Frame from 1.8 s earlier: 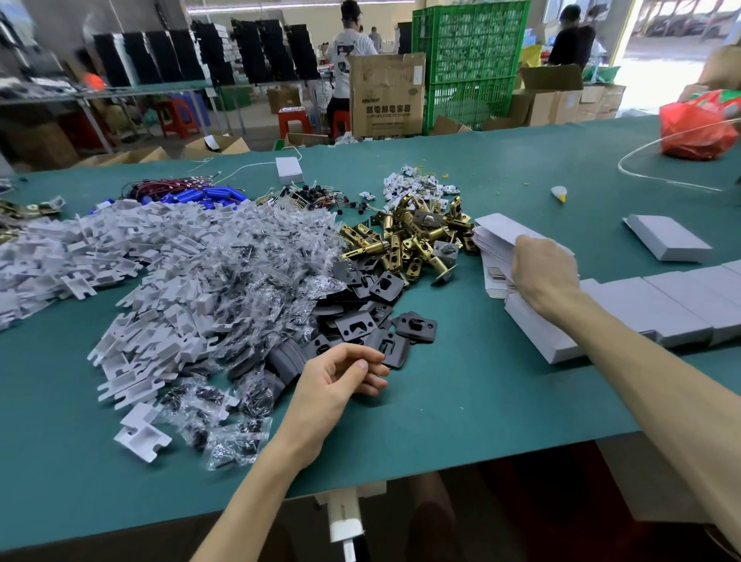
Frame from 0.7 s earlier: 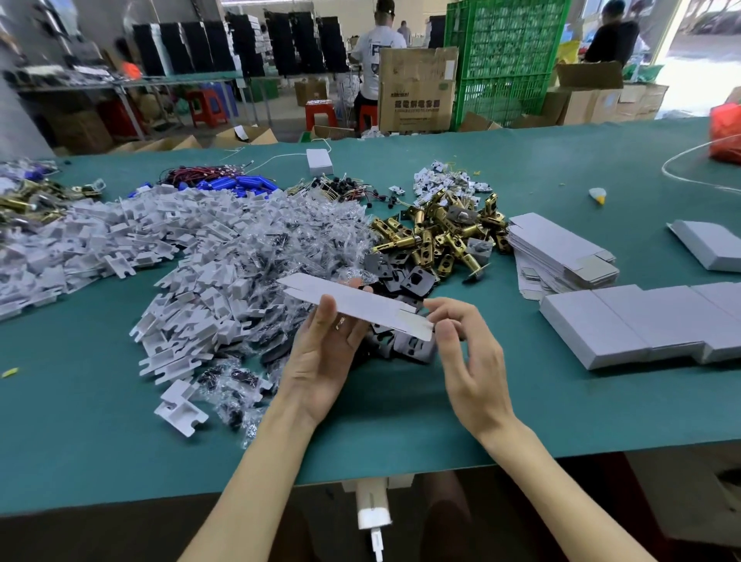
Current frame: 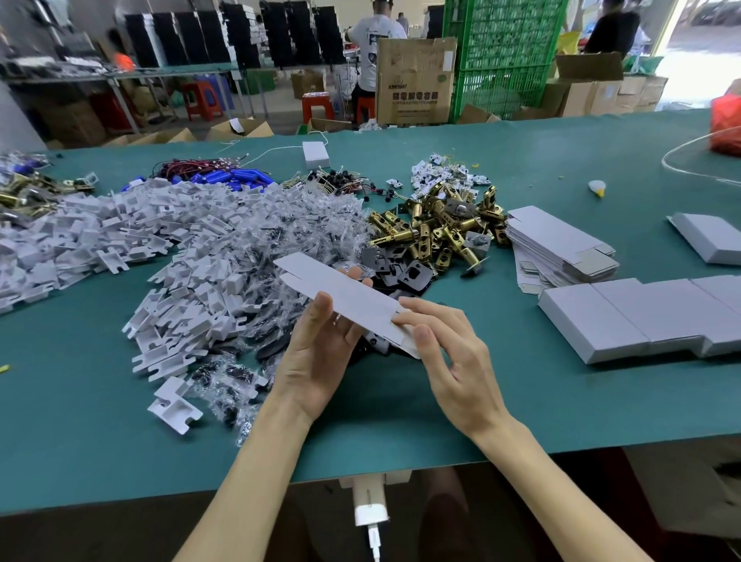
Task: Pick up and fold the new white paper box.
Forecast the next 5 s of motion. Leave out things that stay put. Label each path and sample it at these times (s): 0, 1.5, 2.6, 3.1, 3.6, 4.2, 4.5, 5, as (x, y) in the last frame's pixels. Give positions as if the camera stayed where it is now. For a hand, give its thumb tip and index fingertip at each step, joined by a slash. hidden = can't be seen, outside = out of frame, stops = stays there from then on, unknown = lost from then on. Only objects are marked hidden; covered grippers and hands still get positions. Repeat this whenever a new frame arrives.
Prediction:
white paper box: (350, 300) (372, 328) (400, 336) (400, 339) (400, 343) (401, 357) (393, 374) (387, 394)
left hand: (342, 294)/(359, 282) (367, 298)/(366, 298) (374, 320)/(388, 313) (378, 317)/(388, 315) (380, 307)/(373, 278) (380, 312)/(381, 293) (380, 311)/(382, 313) (383, 318)/(372, 305)
right hand: (423, 319)/(397, 316) (446, 313)/(424, 321) (408, 333)/(419, 317) (418, 328)/(415, 327) (420, 318)/(436, 276) (420, 326)/(424, 289) (423, 321)/(418, 309) (423, 325)/(426, 304)

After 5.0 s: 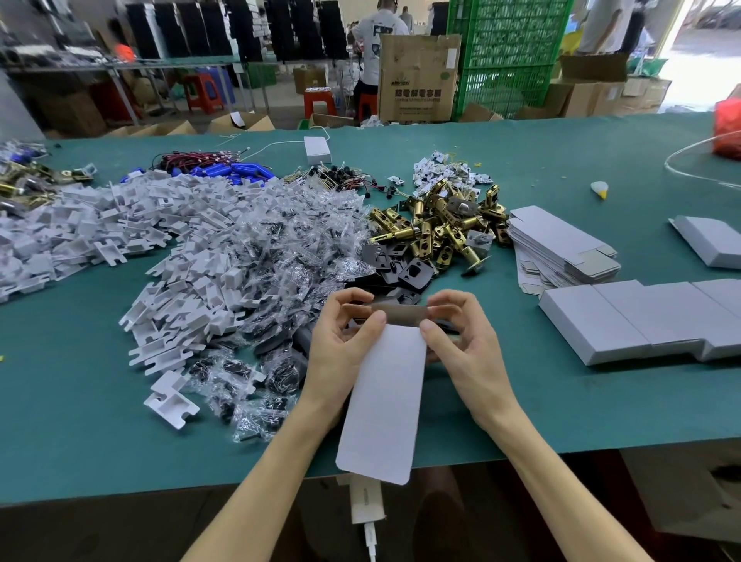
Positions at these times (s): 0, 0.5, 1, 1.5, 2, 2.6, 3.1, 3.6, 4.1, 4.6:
white paper box: (386, 392) (388, 399) (397, 406) (387, 410) (389, 410) (418, 396) (418, 408) (423, 407) (426, 407) (423, 387)
left hand: (383, 316)/(372, 302) (380, 307)/(390, 320) (393, 324)/(397, 322) (386, 327)/(390, 327) (384, 327)/(389, 329) (380, 323)/(375, 329) (389, 324)/(397, 320) (388, 325)/(397, 324) (389, 325)/(399, 327) (395, 325)/(396, 312)
right hand: (423, 323)/(427, 302) (420, 318)/(414, 321) (420, 328)/(414, 320) (413, 330)/(407, 326) (411, 327)/(404, 322) (412, 330)/(414, 312) (404, 341)/(408, 335) (407, 338)/(407, 328) (411, 337)/(409, 328) (427, 323)/(424, 303)

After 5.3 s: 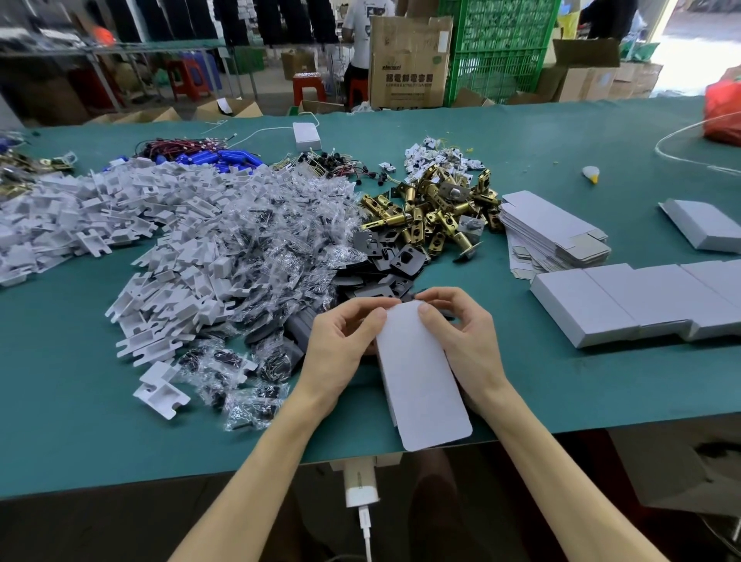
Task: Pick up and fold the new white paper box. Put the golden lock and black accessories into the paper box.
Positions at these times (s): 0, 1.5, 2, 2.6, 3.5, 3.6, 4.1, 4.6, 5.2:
white paper box: (420, 374) (372, 293) (386, 305) (386, 302) (385, 303) (387, 304) (388, 308) (388, 312) (388, 315)
golden lock latch: (460, 239) (460, 239) (460, 239) (454, 234) (454, 258) (459, 253) (408, 192) (390, 253) hidden
left hand: (382, 311)/(395, 302) (371, 295)/(367, 283) (387, 314)/(380, 303) (383, 310)/(379, 300) (382, 310)/(381, 298) (383, 311)/(383, 300) (386, 312)/(384, 304) stops
right hand: (422, 306)/(421, 302) (392, 334)/(399, 312) (426, 281)/(415, 273) (459, 248)/(473, 233) (434, 261)/(447, 262) (438, 256)/(453, 251) (393, 179)/(418, 183) (365, 259)/(389, 236) (373, 280)/(381, 277)

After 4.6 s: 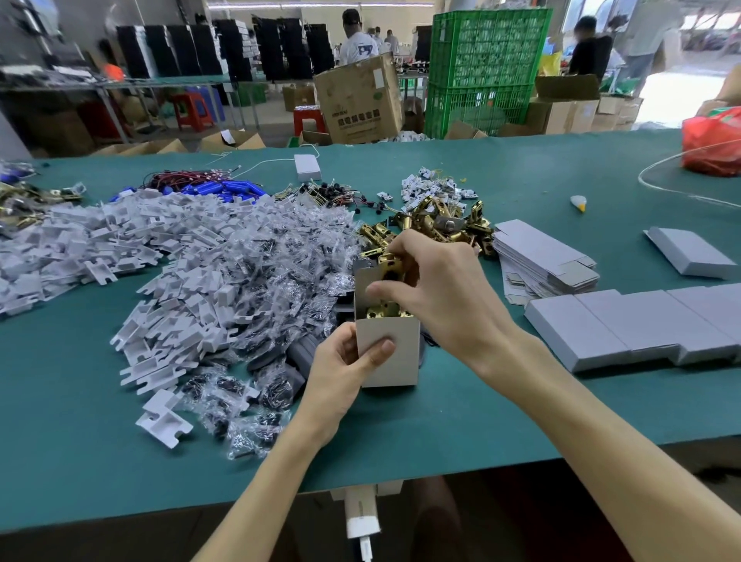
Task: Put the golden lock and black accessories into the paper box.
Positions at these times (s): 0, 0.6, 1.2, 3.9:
left hand: (390, 339)/(383, 329) (391, 340)/(384, 330) (395, 343)/(384, 331) (410, 370)/(401, 333)
right hand: (366, 289)/(389, 267) (374, 308)/(381, 305) (397, 326)/(395, 308) (396, 278)/(392, 263)

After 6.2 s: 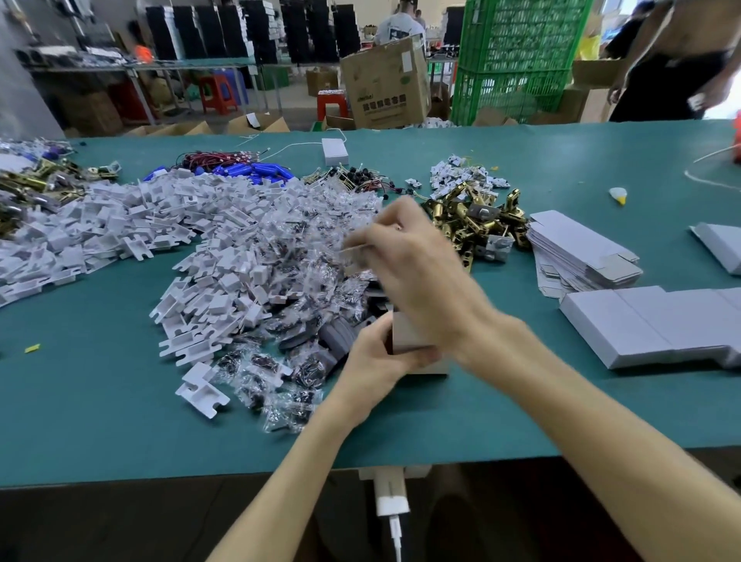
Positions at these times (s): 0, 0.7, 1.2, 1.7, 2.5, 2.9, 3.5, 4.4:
white paper box: (417, 336) (423, 322) stops
white plastic insert: (355, 258) (438, 292) hidden hidden hidden hidden hidden hidden
left hand: (438, 349)/(431, 319) (445, 346)/(435, 311) (444, 347)/(434, 314) (443, 349)/(435, 315) (441, 350)/(433, 320) (433, 358)/(428, 345) (439, 348)/(430, 314) (443, 348)/(435, 311)
right hand: (355, 255)/(350, 244) (442, 286)/(432, 285) (434, 288)/(438, 299) (438, 303)/(439, 303) (427, 335)/(452, 332) (384, 281)/(378, 257) (466, 256)/(462, 256) (493, 302)/(482, 294)

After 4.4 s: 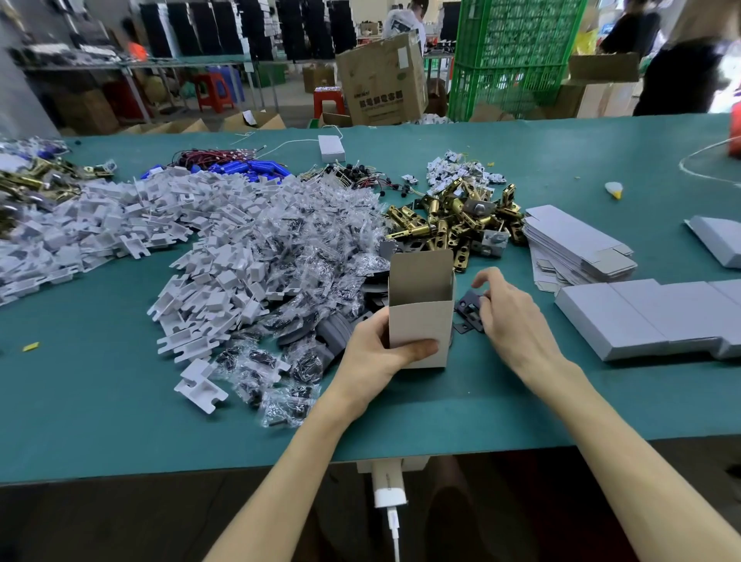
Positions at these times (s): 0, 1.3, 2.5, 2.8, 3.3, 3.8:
black strike plate: (472, 304) (420, 265) (415, 297) (421, 301) (410, 285) hidden
right hand: (488, 296)/(478, 288) (430, 267)/(414, 249) (433, 283)/(410, 284) (440, 288)/(415, 291) (429, 275)/(405, 284) (400, 284)/(418, 287)

